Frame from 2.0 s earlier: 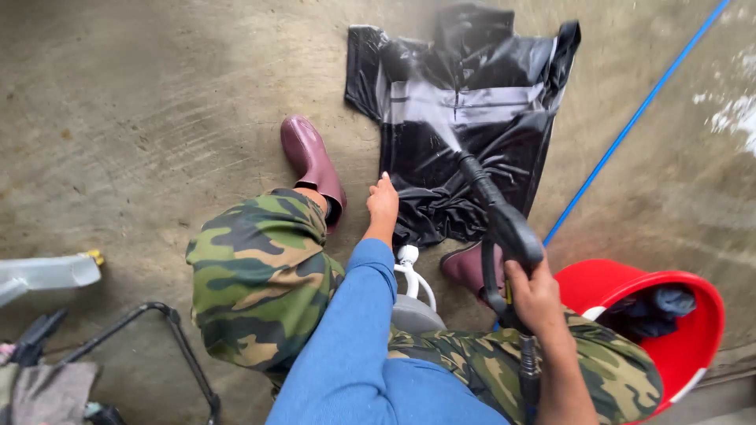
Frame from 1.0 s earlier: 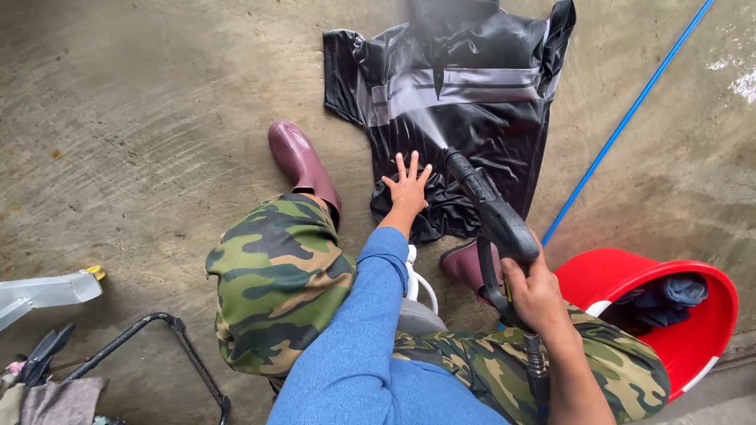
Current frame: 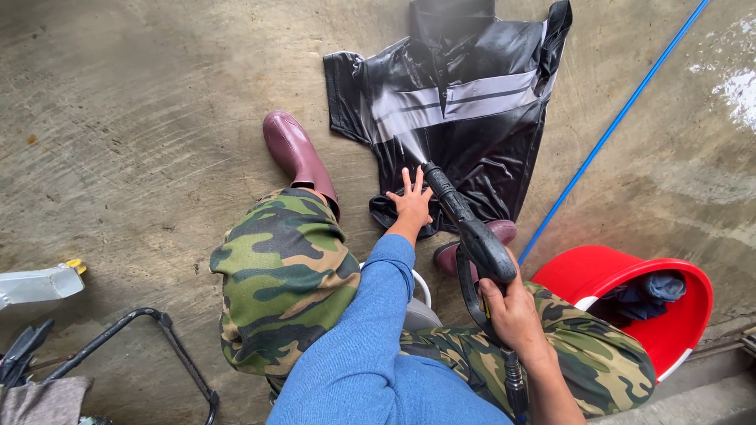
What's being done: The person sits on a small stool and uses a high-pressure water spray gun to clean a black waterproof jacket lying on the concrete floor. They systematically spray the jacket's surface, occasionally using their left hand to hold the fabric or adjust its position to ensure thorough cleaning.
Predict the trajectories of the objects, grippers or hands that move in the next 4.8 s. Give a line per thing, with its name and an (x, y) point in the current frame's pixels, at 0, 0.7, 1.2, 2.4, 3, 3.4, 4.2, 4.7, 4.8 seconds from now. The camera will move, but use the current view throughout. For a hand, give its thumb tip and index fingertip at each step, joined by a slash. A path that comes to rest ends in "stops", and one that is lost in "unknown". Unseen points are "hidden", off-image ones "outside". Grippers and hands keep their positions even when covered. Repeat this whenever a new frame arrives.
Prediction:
black pressure spray gun: (478, 242) (492, 252) (568, 252) (567, 207) (584, 204) (586, 205) (558, 210) (518, 233) (514, 233)
left hand: (431, 223)/(433, 184) (423, 222)/(434, 186) (415, 214)/(428, 199) (430, 222)/(434, 212) stops
right hand: (484, 280)/(500, 245) (496, 290)/(515, 261) (562, 289)/(591, 263) (563, 254)/(591, 216) (579, 245)/(609, 210) (582, 242)/(609, 207) (556, 258)/(583, 212) (530, 281)/(542, 230) (528, 283)/(539, 231)

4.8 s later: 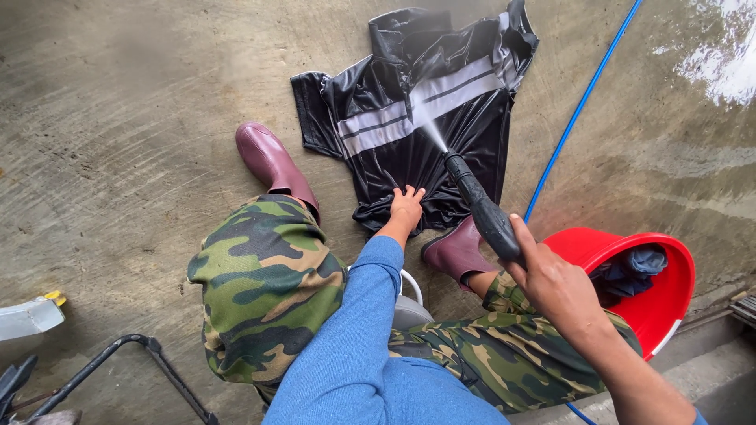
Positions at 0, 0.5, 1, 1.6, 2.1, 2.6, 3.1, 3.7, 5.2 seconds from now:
black jacket with grey stripes: (422, 125) (423, 125) (423, 124) (425, 123) (423, 123) (417, 132) (416, 132) (413, 141) (410, 151)
black pressure spray gun: (489, 218) (472, 229) (456, 233) (441, 240) (523, 246) (537, 257) (568, 244) (582, 216) (553, 225)
left hand: (411, 216)/(416, 205) (411, 214)/(416, 205) (414, 212)/(415, 206) (420, 215)/(424, 188) (416, 213)/(416, 207) (422, 209)/(413, 198) (443, 183)/(442, 180) (450, 223)/(453, 198) (438, 225)/(445, 209)
right hand: (506, 266)/(513, 214) (496, 276)/(496, 225) (481, 280)/(478, 229) (471, 287)/(465, 236) (529, 279)/(523, 285) (541, 290)/(527, 301) (568, 270)/(550, 282) (580, 245)/(566, 252) (546, 249)/(545, 254)

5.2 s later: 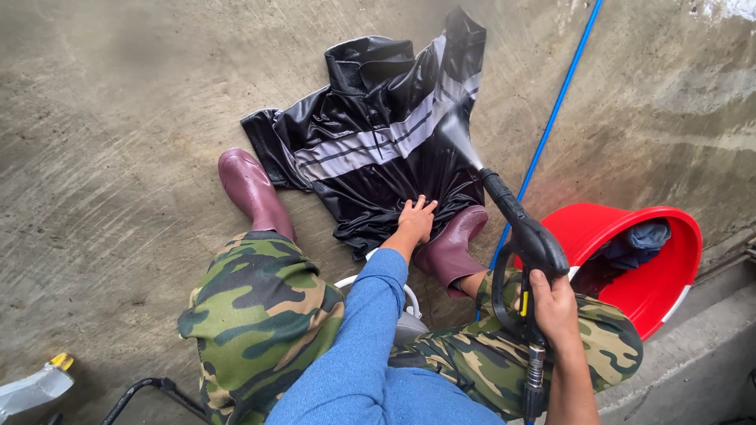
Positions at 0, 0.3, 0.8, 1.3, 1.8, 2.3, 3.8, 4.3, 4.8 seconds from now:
black jacket with grey stripes: (385, 159) (385, 159) (388, 158) (381, 157) (386, 147) (387, 140) (384, 151) stops
black pressure spray gun: (532, 240) (552, 236) (579, 186) (539, 197) (518, 220) (540, 230) (529, 227) (508, 245) (505, 216)
left hand: (423, 233)/(430, 214) (425, 236)/(430, 215) (430, 235)/(431, 216) (409, 128)/(403, 107) (364, 80)/(349, 51) (376, 77)/(376, 72) (425, 188)/(426, 153) (421, 180)/(427, 153) (418, 173)/(425, 155)
right hand: (526, 269)/(527, 270) (539, 271)/(543, 272) (583, 215)/(585, 216) (550, 236)/(555, 232) (522, 258)/(536, 243) (544, 274)/(560, 256) (536, 269)/(559, 231) (514, 282)/(531, 243) (509, 253)/(533, 214)

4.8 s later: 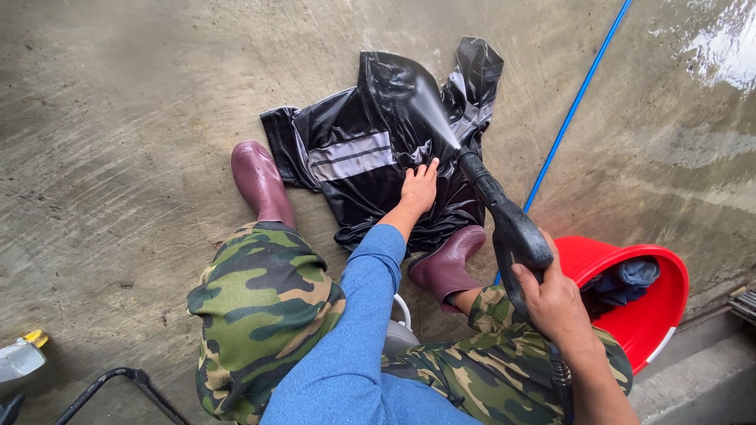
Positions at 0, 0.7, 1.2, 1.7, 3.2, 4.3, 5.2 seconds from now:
black jacket with grey stripes: (392, 159) (393, 162) (394, 161) (395, 162) (392, 163) (396, 165) (405, 131)
black pressure spray gun: (515, 229) (522, 256) (516, 228) (526, 233) (494, 248) (501, 262) (510, 265)
left hand: (427, 187)/(434, 170) (427, 188)/(437, 171) (431, 182)/(434, 172) (433, 192)/(437, 171) (442, 216)/(437, 195) (429, 201)/(431, 201) (345, 113)/(343, 113)
right hand: (517, 265)/(542, 230) (524, 290)/(545, 258) (517, 264)/(541, 231) (528, 270)/(552, 237) (506, 287)/(520, 246) (510, 303)/(511, 281) (515, 306)/(508, 307)

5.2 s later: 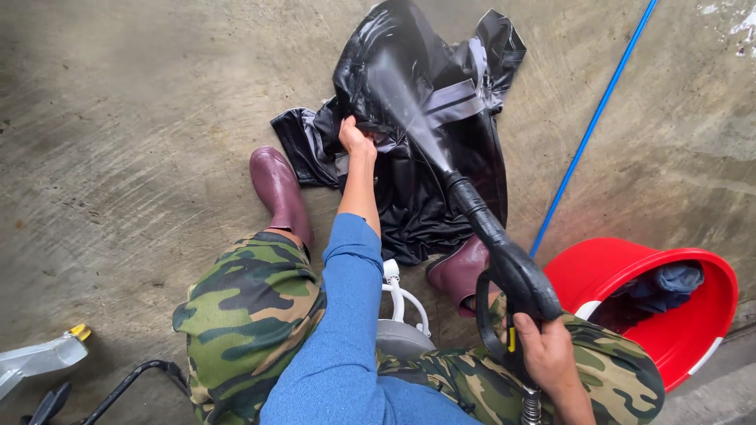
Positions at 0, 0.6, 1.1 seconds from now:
black pressure spray gun: (516, 272) (484, 262) (488, 234)
left hand: (353, 116)/(350, 116) (366, 132)/(353, 139) (366, 132)/(355, 140)
right hand: (520, 315)/(515, 316) (493, 308)/(501, 293) (494, 276)/(503, 262)

